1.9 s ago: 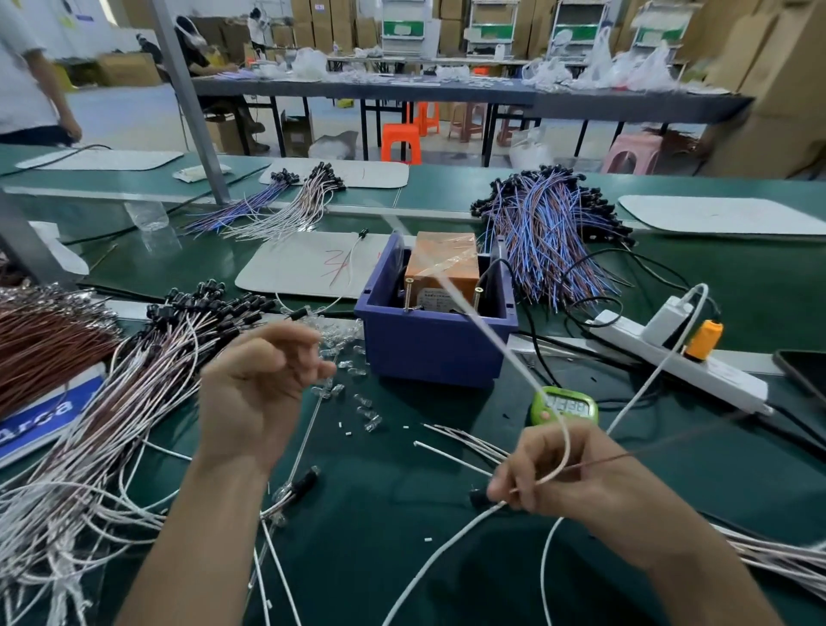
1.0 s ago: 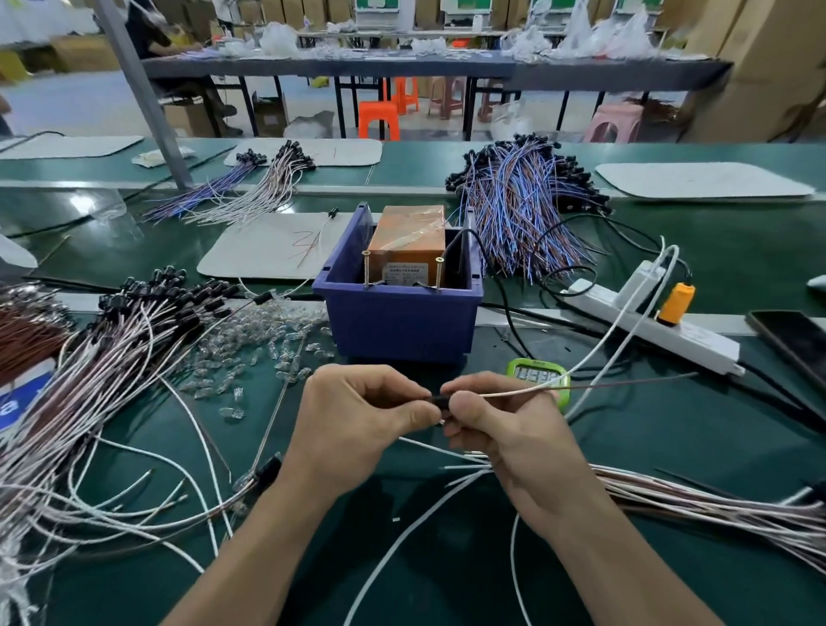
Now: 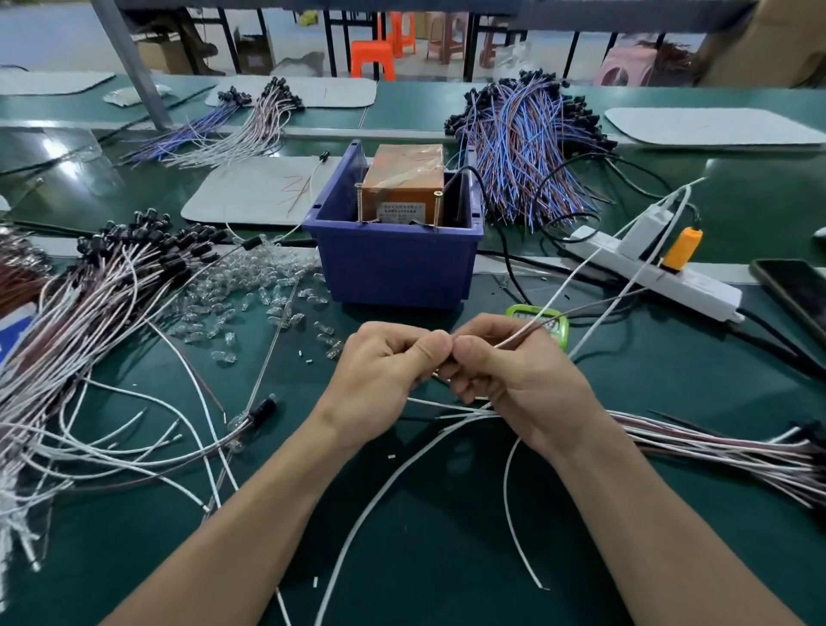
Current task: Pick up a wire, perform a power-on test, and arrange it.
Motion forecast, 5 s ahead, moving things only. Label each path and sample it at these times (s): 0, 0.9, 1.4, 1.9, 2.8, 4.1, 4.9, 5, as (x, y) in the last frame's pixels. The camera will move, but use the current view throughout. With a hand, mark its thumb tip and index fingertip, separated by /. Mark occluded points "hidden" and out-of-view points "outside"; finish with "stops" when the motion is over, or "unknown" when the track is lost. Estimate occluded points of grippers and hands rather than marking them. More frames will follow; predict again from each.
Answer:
white and brown wire with black socket: (480, 350) (471, 341) (475, 339) (474, 341) (468, 339) (470, 347) (447, 350) (455, 356)
left hand: (447, 330)/(426, 383) (439, 333)/(403, 375) (456, 338)/(436, 367) (450, 333)/(425, 376) (438, 347)/(429, 368) (424, 350)/(394, 373) (415, 334)/(377, 365) (422, 343)/(379, 368)
right hand: (451, 346)/(448, 354) (441, 345)/(442, 340) (448, 331)/(446, 345) (449, 336)/(444, 350) (446, 354)/(442, 331) (447, 348)/(447, 343) (485, 327)/(474, 374) (486, 325)/(483, 313)

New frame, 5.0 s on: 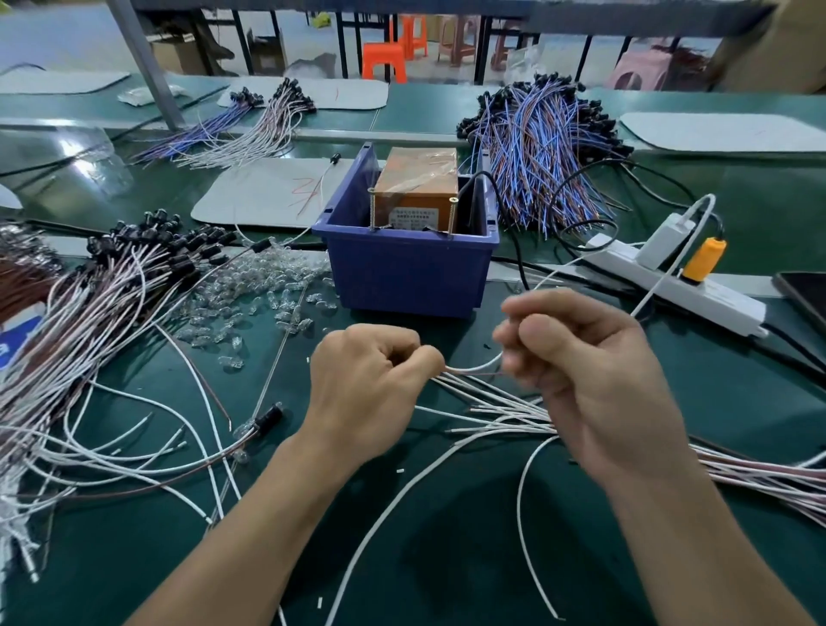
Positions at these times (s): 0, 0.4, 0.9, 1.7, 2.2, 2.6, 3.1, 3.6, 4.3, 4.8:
white and brown wire with black socket: (467, 368) (468, 365) (461, 366) (465, 369) (467, 370) (466, 370) (486, 362) (486, 369) (476, 374) (479, 370)
small clear bulb: hidden hidden hidden hidden hidden (430, 358) (424, 338) (460, 330) (507, 321) (507, 321)
left hand: (433, 352)/(389, 378) (440, 340)/(408, 386) (427, 311)/(411, 383) (428, 319)/(402, 383) (435, 321)/(403, 379) (437, 321)/(390, 372) (415, 308)/(393, 361) (409, 345)/(416, 322) (264, 308)/(279, 304) (252, 318)/(268, 288)
right hand: (503, 338)/(500, 325) (438, 367)/(427, 364) (425, 350)/(417, 368) (432, 362)/(417, 367) (436, 368)/(424, 363) (437, 369)/(432, 374) (448, 355)/(446, 356) (454, 368)/(455, 372) stops

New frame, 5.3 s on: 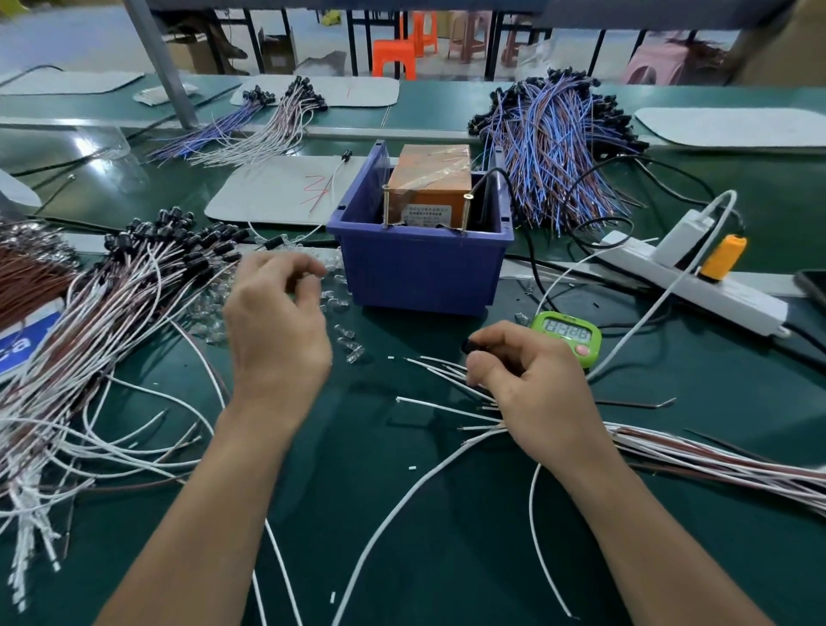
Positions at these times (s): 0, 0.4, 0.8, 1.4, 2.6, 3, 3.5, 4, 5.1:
white and brown wire with black socket: (497, 358) (498, 355) (502, 361) (501, 366) (501, 385) (477, 363) (432, 450) (486, 411) (521, 354)
small clear bulb: (314, 275) (459, 342) (464, 341) (460, 355) hidden hidden hidden hidden hidden
left hand: (303, 272)/(320, 265) (464, 348)/(462, 332) (466, 343)/(463, 321) (457, 360)/(460, 346) (485, 403)/(465, 386) (412, 327)/(425, 322) (461, 339)/(476, 398) (423, 377)/(388, 350) (351, 305)/(378, 294)
right hand: (468, 354)/(462, 352) (467, 360)/(465, 345) (464, 367)/(467, 349) (468, 371)/(468, 358) (459, 396)/(465, 377) (491, 378)/(480, 368) (412, 457)/(392, 473) (511, 419)/(466, 428) (502, 282)/(495, 276)

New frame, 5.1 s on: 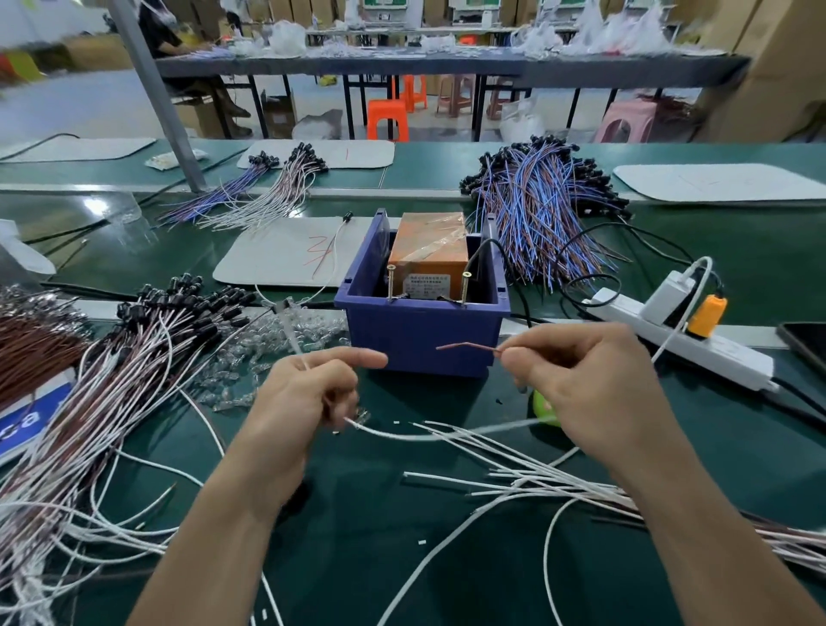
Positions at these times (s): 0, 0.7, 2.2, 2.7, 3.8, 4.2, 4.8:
white and brown wire with black socket: (523, 423) (525, 474) (539, 424) (536, 427) (543, 449) stops
left hand: (358, 375)/(384, 363) (425, 367)/(428, 364) (366, 362)/(389, 358) (352, 342)/(389, 383) (388, 360)/(426, 367) (404, 357)/(438, 381) (406, 364)/(436, 391)
right hand: (501, 353)/(495, 350) (469, 369)/(467, 368) (499, 296)/(497, 309) (504, 298)/(506, 319) stops

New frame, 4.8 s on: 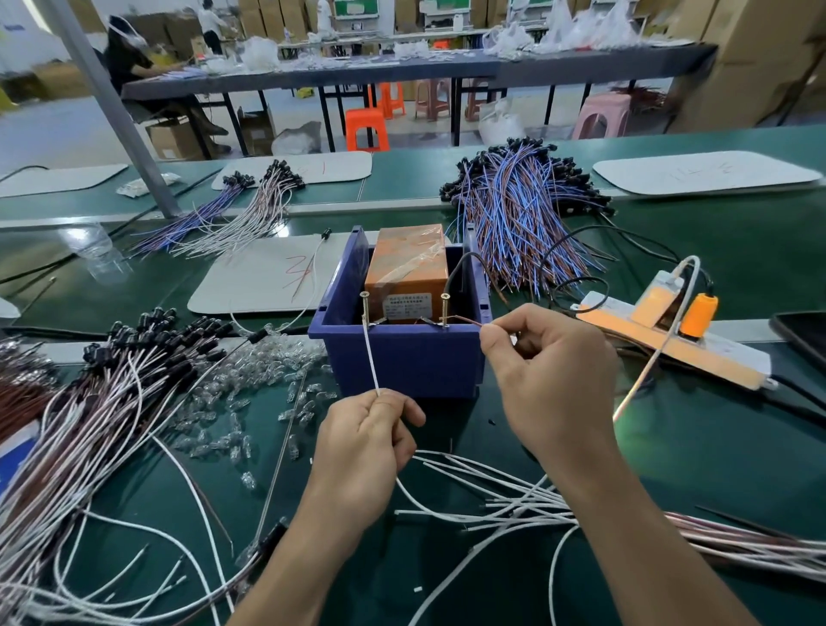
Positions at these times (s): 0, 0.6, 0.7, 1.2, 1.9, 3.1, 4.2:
white and brown wire with black socket: (538, 485) (494, 546) (457, 483) (657, 466) (818, 528) hidden hidden
left hand: (389, 394)/(423, 421) (381, 385)/(412, 407) (377, 370)/(410, 389) (624, 498)/(629, 457) (569, 458)/(580, 447) (418, 429)/(434, 420) (107, 369)/(110, 365)
right hand: (486, 324)/(492, 346) (429, 425)/(450, 424) (409, 486)/(426, 461) (625, 450)/(631, 451) outside (466, 454)/(421, 441) (127, 355)/(117, 394)

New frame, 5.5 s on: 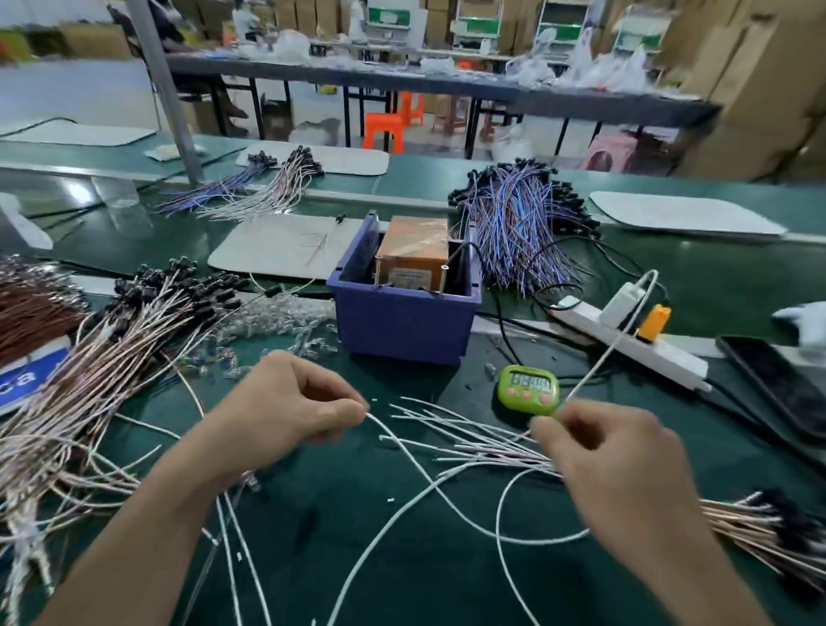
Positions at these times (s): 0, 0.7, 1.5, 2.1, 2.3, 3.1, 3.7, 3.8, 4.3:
white and brown wire with black socket: (561, 538) (603, 551) (591, 547) (583, 527) (574, 523) (593, 517) (493, 470) (500, 482) (477, 473)
left hand: (363, 412)/(365, 414) (407, 393)/(402, 377) (415, 388)/(414, 390) (399, 376)/(395, 388) (386, 369)/(383, 380) (389, 375)/(394, 385) (327, 351)/(333, 359) (344, 358)/(354, 370) (387, 372)/(387, 351)
right hand: (528, 419)/(532, 441) (401, 410)/(402, 442) (437, 387)/(425, 409) (518, 473)/(512, 445) (569, 516)/(540, 476) (567, 448)/(567, 445) (479, 342)/(461, 355) (462, 353)/(438, 361) (425, 371)/(426, 381)

